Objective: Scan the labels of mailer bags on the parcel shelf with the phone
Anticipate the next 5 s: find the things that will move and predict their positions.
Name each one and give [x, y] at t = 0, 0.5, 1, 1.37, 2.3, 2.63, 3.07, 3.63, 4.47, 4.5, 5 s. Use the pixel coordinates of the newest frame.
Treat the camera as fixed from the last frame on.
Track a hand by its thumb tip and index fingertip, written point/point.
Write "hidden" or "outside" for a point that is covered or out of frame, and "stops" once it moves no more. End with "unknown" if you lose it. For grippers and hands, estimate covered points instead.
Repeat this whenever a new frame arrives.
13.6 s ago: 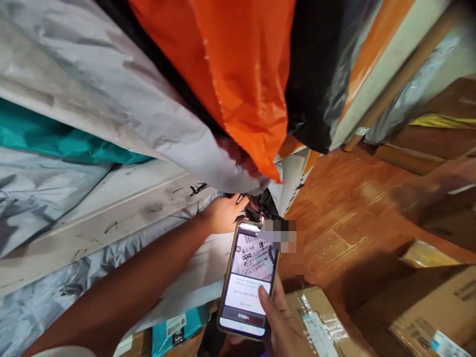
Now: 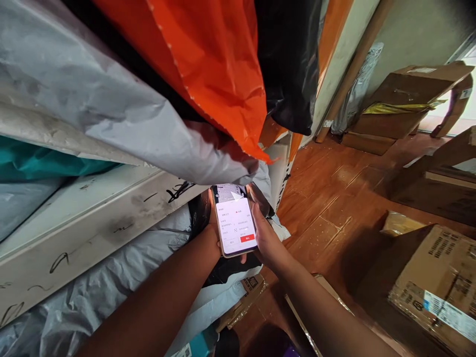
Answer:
smartphone: [235, 219] [235, 221] [241, 252] [258, 272] [261, 253] [262, 244] [254, 238] [262, 240] hidden hidden hidden
right hand: [250, 203]/[231, 199] [251, 203]/[232, 199] [245, 274]/[240, 230] [262, 311]/[264, 246] unknown

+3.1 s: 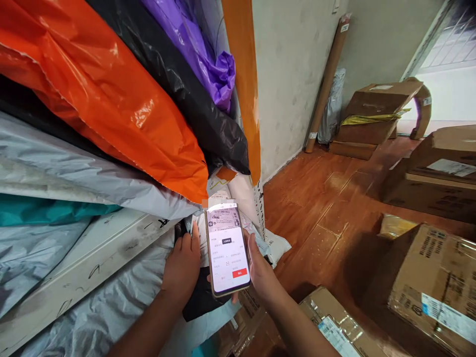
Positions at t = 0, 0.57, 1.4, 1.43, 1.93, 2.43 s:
right hand: [246, 231]/[223, 226] [239, 250]/[229, 227] unknown

